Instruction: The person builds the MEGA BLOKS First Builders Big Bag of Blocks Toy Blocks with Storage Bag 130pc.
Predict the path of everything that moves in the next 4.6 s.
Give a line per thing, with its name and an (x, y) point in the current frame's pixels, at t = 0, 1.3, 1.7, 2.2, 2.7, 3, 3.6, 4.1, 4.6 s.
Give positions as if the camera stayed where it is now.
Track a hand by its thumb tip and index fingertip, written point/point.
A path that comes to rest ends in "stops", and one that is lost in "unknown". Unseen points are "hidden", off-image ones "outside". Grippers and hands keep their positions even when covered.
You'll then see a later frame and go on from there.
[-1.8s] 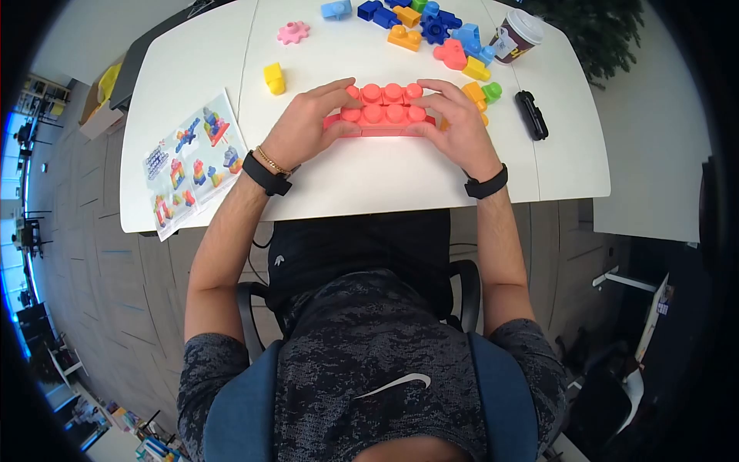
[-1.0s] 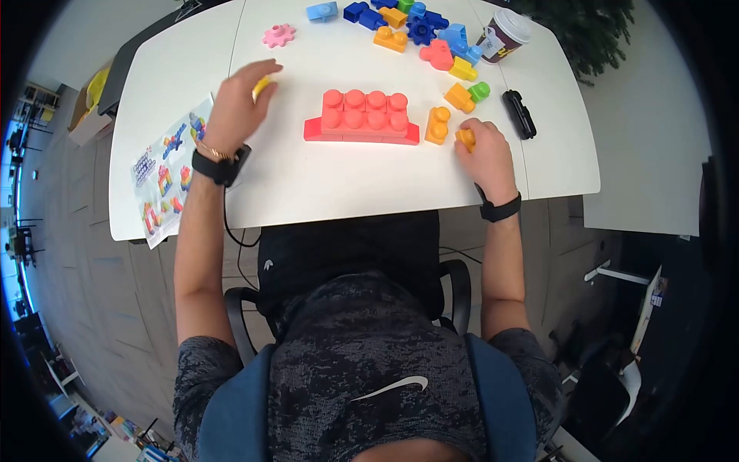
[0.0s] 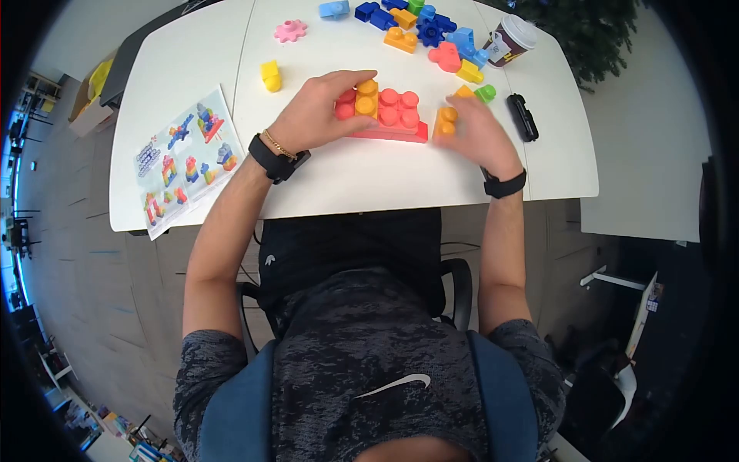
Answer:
orange two-stud block: (366, 99) (375, 122) stops
orange two-stud block: (446, 122) (399, 122) stops
orange two-stud block: (401, 39) (398, 53) (385, 92) (389, 97) stops
dark blue gear: (430, 32) (430, 32) (430, 32) (430, 32) (430, 32) (430, 32) (428, 35) (439, 40) (465, 27)
yellow single-stud block: (270, 76) (270, 76) (270, 76) (270, 76) (270, 76) (270, 76) (270, 76) (273, 75) (308, 64)
coral red block base: (387, 120) (394, 132) (393, 136) (384, 139) (380, 137) (378, 143) stops
left hand: (370, 122)/(374, 69) (379, 129)/(374, 71) (382, 132)/(372, 68) (376, 138)/(381, 73) (378, 136)/(375, 81) (329, 84)/(324, 56) (299, 89)/(297, 88) (264, 85)/(260, 64) (326, 10)/outside
right hand: (435, 127)/(450, 94) (397, 55)/(394, 39) (381, 100)/(371, 79) (402, 134)/(405, 85) (388, 137)/(402, 87) (436, 72)/(444, 38) (420, 53)/(428, 35) (430, 26)/(434, 19) (476, 11)/(456, 6)

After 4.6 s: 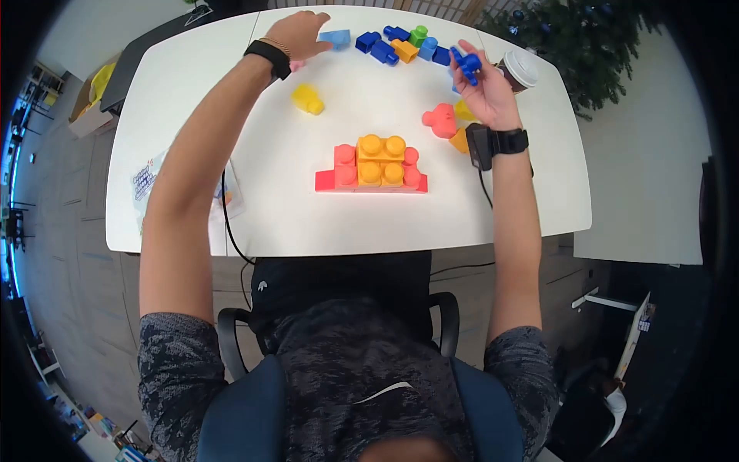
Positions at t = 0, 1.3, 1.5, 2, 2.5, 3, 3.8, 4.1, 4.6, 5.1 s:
dark blue gear: (466, 65) (491, 71) (485, 75) (479, 73) (399, 95) (331, 174) (354, 192) (344, 185) stops
light blue axle block: (335, 39) (465, 57) (462, 59) (457, 64) (371, 83) (326, 148) (356, 169) (345, 161) stops
coral axle block: (440, 120) (440, 120) (440, 120) (440, 120) (440, 120) (440, 120) (440, 120) (440, 120) (432, 103) (435, 88)
left hand: (326, 41)/(324, 17) (472, 78)/(461, 32) (471, 80)/(463, 33) (461, 77)/(451, 28) (419, 131)/(376, 51) (342, 195)/(328, 139) (350, 206)/(358, 144) (347, 208)/(332, 123) (281, 138)/(283, 106) (301, 65)/(293, 47)
right hand: (479, 48)/(459, 42) (517, 84)/(492, 35) (512, 86)/(488, 38) (505, 81)/(485, 37) (397, 114)/(423, 51) (397, 181)/(416, 128) (384, 188)/(396, 136) (399, 162)/(411, 111) (433, 119)/(434, 89) (439, 58)/(421, 70)

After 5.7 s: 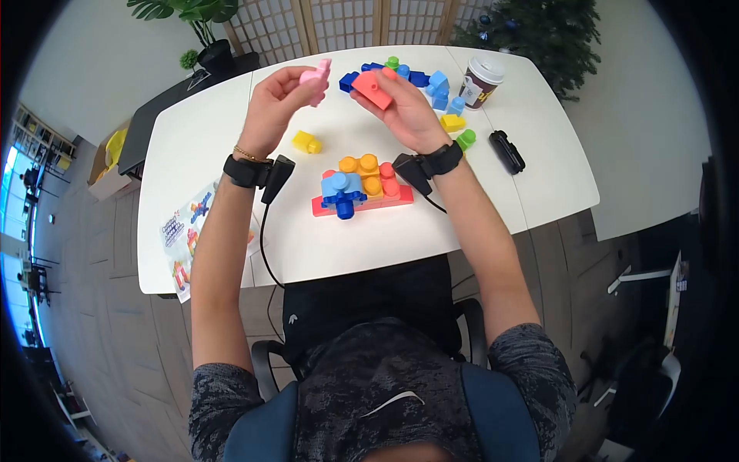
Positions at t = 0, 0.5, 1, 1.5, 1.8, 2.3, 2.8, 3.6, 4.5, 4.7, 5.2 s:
coral axle block: (373, 89) (374, 78) (376, 88) (368, 88) (393, 135) (379, 176) (386, 186) stops
pink gear: (316, 79) (338, 76) (343, 88) (348, 100) (396, 157) (385, 196) (391, 205) stops
orange single-stud block: hidden hidden hidden hidden hidden hidden hidden (379, 83) (275, 144) (298, 171) (328, 163)
orange single-stud block: (449, 152) (449, 152) (449, 152) (449, 152) (449, 152) (449, 152) (449, 152) (449, 152) (449, 152) (444, 159) (408, 151)
left hand: (315, 80)/(318, 70) (334, 82)/(332, 66) (340, 96)/(338, 76) (364, 114)/(335, 76) (356, 192)/(341, 124) (355, 205)/(340, 153) (311, 168)/(313, 139) (309, 155)/(311, 143) (269, 148)/(263, 123) (298, 181)/(292, 146) (326, 177)/(330, 145)
right hand: (379, 70)/(368, 68) (351, 92)/(363, 49) (351, 108)/(364, 65) (350, 130)/(357, 71) (405, 168)/(396, 115) (398, 195)/(381, 161) (429, 163)/(424, 125) (380, 92)/(377, 73) (431, 156)/(426, 136) (444, 175)/(436, 160) (416, 151)/(409, 137)

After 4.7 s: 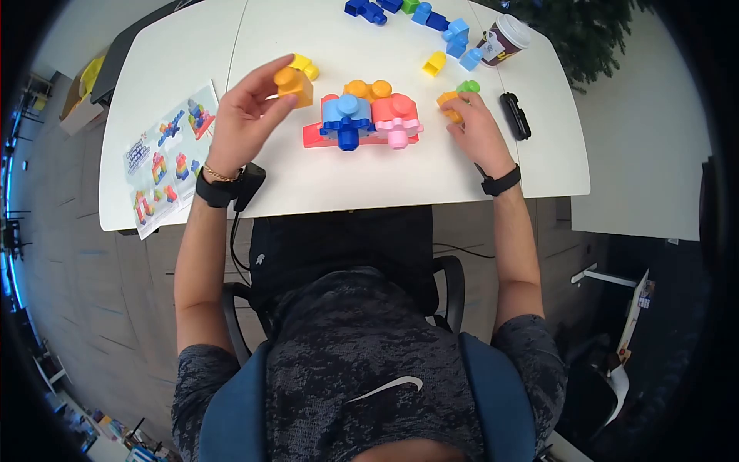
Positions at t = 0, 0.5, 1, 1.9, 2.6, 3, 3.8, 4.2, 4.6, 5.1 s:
orange single-stud block: (293, 87) (329, 83) (327, 106) (335, 110) hidden hidden hidden hidden hidden hidden
orange single-stud block: (450, 106) (421, 88) (406, 93) (405, 104) hidden hidden hidden hidden hidden hidden
yellow single-stud block: (305, 66) (305, 66) (305, 66) (305, 66) (334, 98) (336, 83) (337, 94) stops
yellow single-stud block: (434, 64) (434, 64) (434, 64) (434, 64) (417, 94) (415, 91) (420, 104) stops
dark blue single-stud block: (356, 6) (356, 6) (356, 6) (356, 6) (356, 6) (356, 6) (357, 7) (363, 38) (365, 86) (367, 98)
dark blue single-stud block: (373, 14) (373, 14) (373, 14) (373, 14) (373, 14) (373, 14) (387, 22) (419, 49) (391, 92) (393, 103)
left hand: (293, 96)/(293, 54) (327, 96)/(339, 60) (317, 118)/(338, 84) (288, 76)/(329, 40) (338, 115)/(335, 82) (337, 100)/(343, 69) (355, 12)/(356, 3) (356, 51)/(359, 23) (358, 100)/(358, 77) (361, 22)/(373, 22)
right hand: (452, 122)/(447, 105) (438, 86)/(431, 71) (415, 96)/(409, 80) (418, 49)/(439, 43) (419, 106)/(412, 71) (420, 93)/(403, 68) (388, 25)/(390, 15) (425, 66)/(422, 44) (389, 102)/(393, 84) (413, 63)/(409, 49)

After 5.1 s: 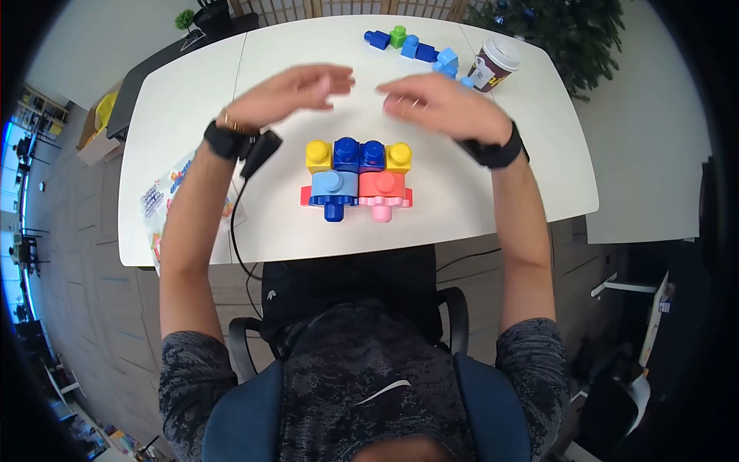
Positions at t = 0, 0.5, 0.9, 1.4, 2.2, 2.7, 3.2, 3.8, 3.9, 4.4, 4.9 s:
dark blue single-stud block: (378, 39) (380, 39) (373, 47) (305, 132) (322, 134) (322, 134) (322, 134) (309, 105) (299, 86) (343, 159) (343, 159)
dark blue single-stud block: (426, 53) (418, 56) (404, 72) (384, 127) (370, 130) (370, 130) (370, 130) (382, 101) (403, 74) (373, 159) (373, 159)
green single-stud block: (397, 37) (397, 37) (397, 37) (397, 37) (397, 37) (390, 42) (297, 100) (261, 157) (261, 157) (261, 157) (253, 120)
green single-stud block: (459, 126) (459, 126) (459, 126) (459, 126) (459, 126) (445, 136) (417, 130) (413, 136) (412, 137) (412, 137) (442, 104)
left hand: (330, 81)/(350, 72) (380, 37)/(369, 26) (370, 45)/(363, 37) (310, 126)/(310, 118) (379, 34)/(391, 14) (386, 49)/(392, 34) (298, 111)/(299, 94) (312, 111)/(314, 90) (302, 87)/(304, 59) (287, 167)/(301, 85) (260, 132)/(261, 76)
right hand: (387, 114)/(386, 97) (427, 60)/(424, 52) (409, 81)/(415, 74) (386, 137)/(383, 122) (442, 133)/(450, 100) (443, 140)/(444, 123) (414, 138)/(408, 116) (385, 111)/(388, 91) (397, 87)/(410, 70) (432, 131)/(425, 76) (446, 109)/(445, 83)

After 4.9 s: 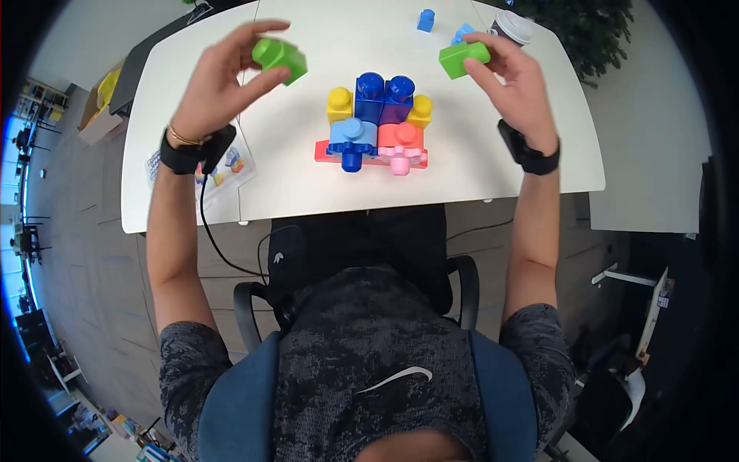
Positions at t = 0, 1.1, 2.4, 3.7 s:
green single-stud block: (279, 59) (339, 103) stops
green single-stud block: (463, 58) (428, 107) stops
light blue single-stud block: (426, 21) (427, 20) (376, 84) (376, 84)
light blue single-stud block: hidden (461, 45) (412, 87) (412, 87)
pale blue small block: (473, 55) (473, 55) (473, 55) (451, 78)
left hand: (283, 73)/(289, 21) (428, 16)/outside (310, 59)/(313, 57) (280, 115)/(285, 101)
right hand: (466, 63)/(466, 40) (458, 46)/(470, 32) (459, 28)/(449, 12) (449, 92)/(444, 66)

